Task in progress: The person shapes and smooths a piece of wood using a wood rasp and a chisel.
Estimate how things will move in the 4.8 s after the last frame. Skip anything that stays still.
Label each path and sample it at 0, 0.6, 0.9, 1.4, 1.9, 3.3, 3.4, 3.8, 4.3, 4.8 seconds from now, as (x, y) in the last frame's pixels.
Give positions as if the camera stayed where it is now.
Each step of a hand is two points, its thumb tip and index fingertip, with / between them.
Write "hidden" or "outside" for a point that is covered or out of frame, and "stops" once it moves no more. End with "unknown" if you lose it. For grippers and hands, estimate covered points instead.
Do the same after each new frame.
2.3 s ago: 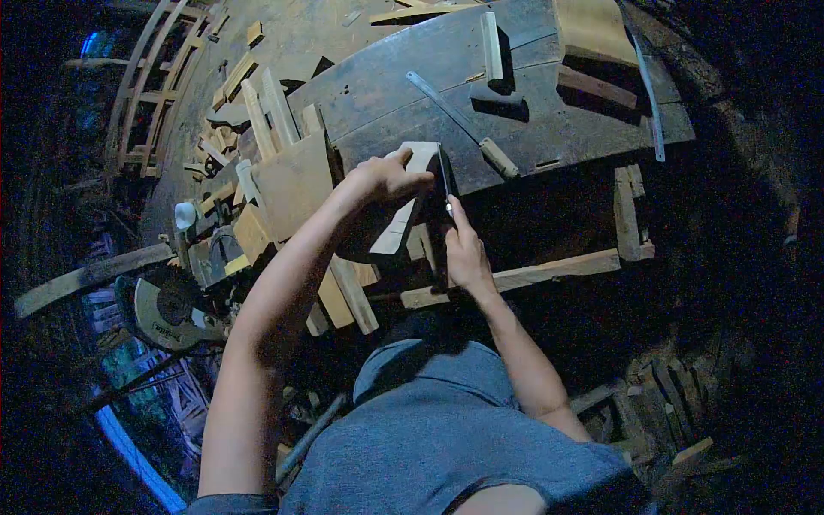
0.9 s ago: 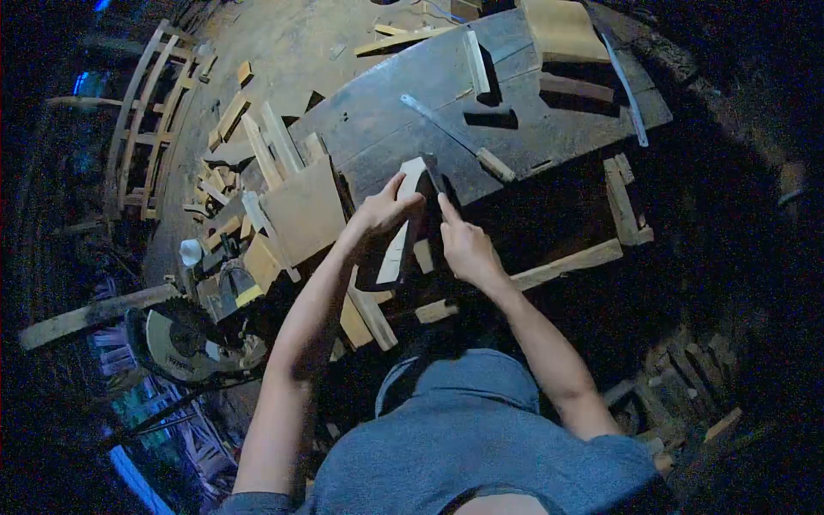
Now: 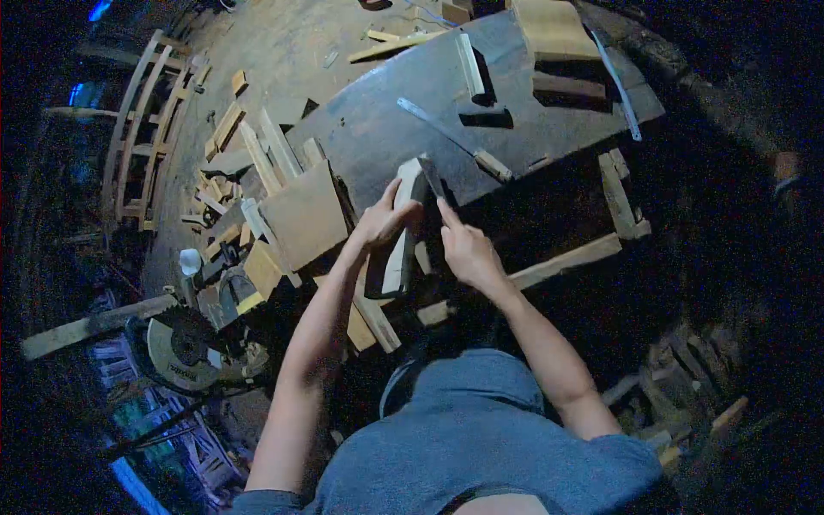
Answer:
wide chisel with brown handle: (438, 196) (443, 199) (437, 196) (433, 179) (426, 182) (429, 183) (428, 204) (426, 193) stops
left hand: (416, 203)/(396, 179) (425, 210)/(398, 181) (418, 209)/(395, 180) (407, 207)/(392, 177) (406, 200)/(395, 180) (408, 208)/(392, 179) (404, 208)/(389, 179) (401, 204)/(391, 179) (396, 198)/(392, 181) (388, 207)/(391, 187)
right hand: (445, 229)/(445, 198) (449, 231)/(446, 201) (444, 228)/(443, 196) (438, 207)/(439, 180) (436, 215)/(435, 184) (434, 218)/(436, 187) (433, 232)/(434, 201) (431, 225)/(432, 193) stops

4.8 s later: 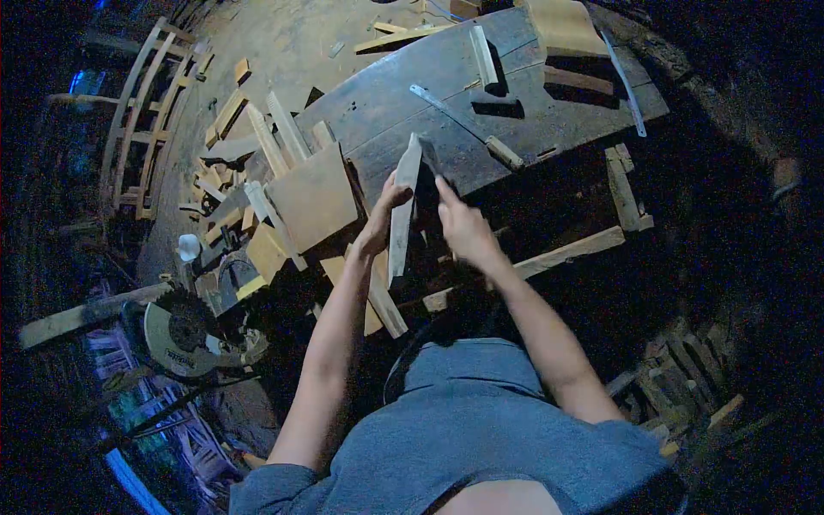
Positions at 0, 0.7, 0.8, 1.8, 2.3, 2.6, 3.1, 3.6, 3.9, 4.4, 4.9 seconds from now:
curved pale wood piece: (403, 209) (417, 215) (420, 215) (407, 173) (405, 169) (404, 166) (408, 164) (408, 164) (406, 164) (403, 169) (419, 171)
wide chisel with brown handle: (436, 174) (443, 198) (442, 200) (424, 186) (423, 183) (420, 184) (429, 171) (429, 170) (432, 175) (459, 183) (516, 205)
left hand: (403, 188)/(404, 169) (407, 203)/(406, 183) (410, 203)/(400, 183) (421, 183)/(395, 154) (420, 180)/(395, 152) (420, 181)/(393, 154) (424, 180)/(398, 151) (423, 178)/(397, 149) (423, 179)/(397, 151) (413, 183)/(397, 150) (397, 255)/(413, 214)
right hand: (441, 208)/(443, 179) (444, 221)/(450, 191) (444, 224)/(450, 194) (430, 212)/(434, 185) (427, 203)/(431, 176) (425, 202)/(427, 174) (433, 182)/(432, 163) (434, 181)/(434, 162) (437, 189)/(434, 166) (464, 198)/(469, 178) (511, 226)/(523, 205)

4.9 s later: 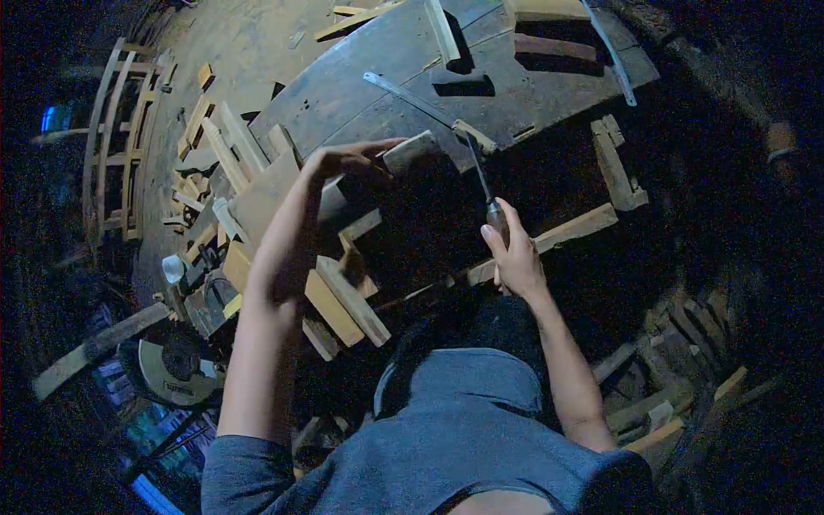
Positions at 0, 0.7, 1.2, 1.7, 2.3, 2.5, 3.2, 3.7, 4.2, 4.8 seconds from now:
curved pale wood piece: (373, 178) (366, 174) (347, 185) (347, 188) (351, 187) (349, 187) (348, 190) (352, 187) (367, 166) (384, 164)
wide chisel with brown handle: (491, 202) (477, 191) (466, 178) (463, 161) (460, 148) (464, 149) (452, 141) (522, 98) (505, 87) (505, 87)
left hand: (359, 276)/(373, 226) (377, 178)/(385, 135) (382, 166)/(386, 131) (381, 172)/(386, 132) (380, 168)/(386, 132) (383, 168)/(386, 130) (387, 183)/(385, 132) (389, 174)/(387, 132) (387, 142)/(379, 103) (400, 157)/(337, 155)
right hand: (486, 228)/(498, 200) (478, 218)/(487, 185) (474, 201)/(476, 168) (472, 178)/(464, 145) (483, 170)/(466, 135) (494, 171)/(474, 135) (479, 156)/(456, 124) (523, 115)/(519, 78) (517, 158)/(506, 125) (465, 148)/(456, 117)

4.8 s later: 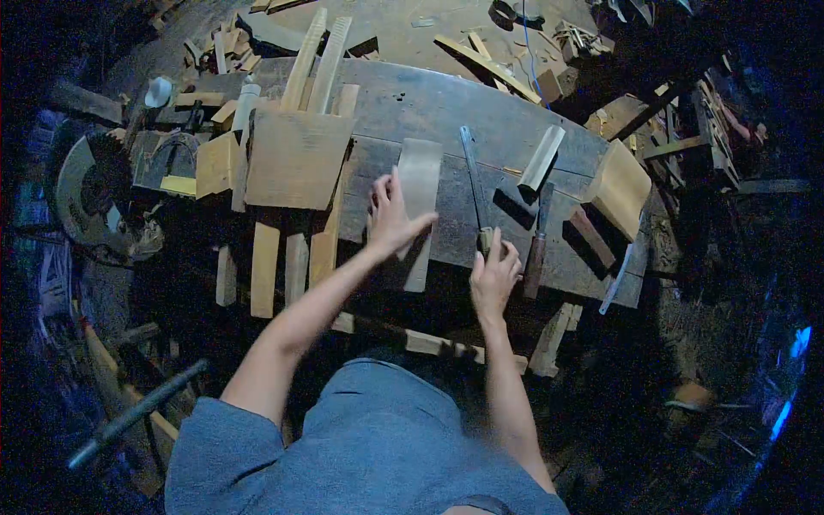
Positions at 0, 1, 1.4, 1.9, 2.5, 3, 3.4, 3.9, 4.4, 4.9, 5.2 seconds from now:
curved pale wood piece: (417, 210) (421, 202) (415, 265) (408, 284) (385, 273) stops
long rasp with pale handle: (479, 197) (470, 202) (442, 210) (444, 229) (443, 232) (455, 212) (441, 240) (450, 227) (438, 242) (453, 218) (450, 222)
left hand: (433, 216)/(391, 167) (435, 223)/(414, 179) (443, 234)/(423, 194) (443, 247)/(431, 224) (437, 247)/(426, 216) (439, 249)/(424, 221) (436, 252)/(423, 218) stops
right hand: (482, 255)/(499, 231) (477, 238)/(481, 212) (461, 261)/(467, 224) (471, 273)/(467, 241) (453, 275)/(456, 241) (461, 259)/(463, 231) (454, 282)/(456, 252) (457, 275)/(459, 248) (451, 287)/(454, 255) (457, 272)/(462, 241) (451, 276)/(460, 245)

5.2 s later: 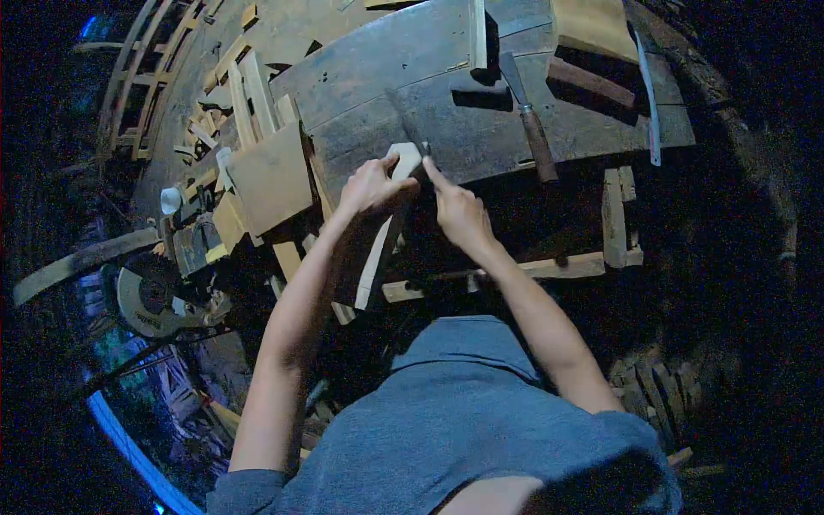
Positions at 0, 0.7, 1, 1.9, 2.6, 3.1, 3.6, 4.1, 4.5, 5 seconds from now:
curved pale wood piece: (386, 229) (380, 223) (375, 224) (381, 226) (386, 227) (383, 226) (382, 222) (379, 221) (386, 244) (388, 251)
long rasp with pale handle: (420, 149) (419, 137) (412, 133) (414, 147) (415, 149) (417, 166) (418, 127) (413, 144) (411, 148) (402, 189)
left hand: (415, 186)/(393, 160) (404, 169)/(400, 159) (399, 167)/(400, 157) (413, 182)/(392, 156) (416, 181)/(394, 159) (413, 180)/(391, 158) (410, 178)/(389, 150) (373, 163)/(399, 179) (387, 208)/(392, 193) (399, 218)/(387, 188)
right hand: (439, 200)/(427, 165) (434, 178)/(427, 148) (433, 184)/(420, 147) (442, 193)/(427, 159) (441, 192)/(426, 160) (443, 207)/(426, 171) (441, 168)/(429, 140) (435, 175)/(427, 147) (437, 192)/(420, 160) (432, 220)/(412, 187)

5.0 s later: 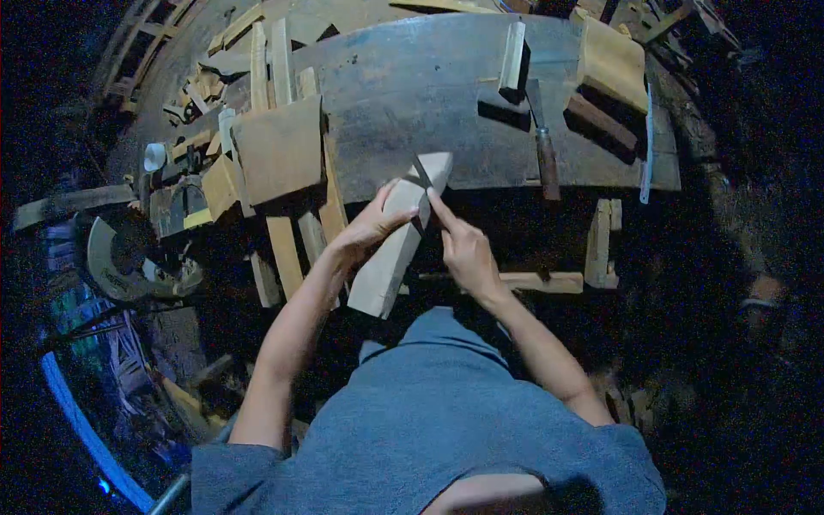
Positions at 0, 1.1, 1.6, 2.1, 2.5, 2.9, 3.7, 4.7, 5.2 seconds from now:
long rasp with pale handle: (426, 183) (447, 166) (458, 166) (453, 150) (434, 162) (460, 147) (467, 127) (425, 188) (433, 167)
left hand: (420, 209)/(404, 180) (429, 216)/(404, 174) (417, 217)/(399, 175) (414, 200)/(415, 190) (408, 190)/(414, 192) (403, 204)/(407, 193) (370, 264)/(409, 246) (376, 218)/(420, 219) (375, 217)/(419, 220)
right hand: (449, 218)/(437, 183) (460, 212)/(453, 179) (466, 207)/(462, 175) (465, 192)/(460, 162) (457, 203)/(448, 172) (468, 170)/(464, 153) (464, 165)/(461, 147) (445, 221)/(436, 193) (447, 208)/(441, 182)

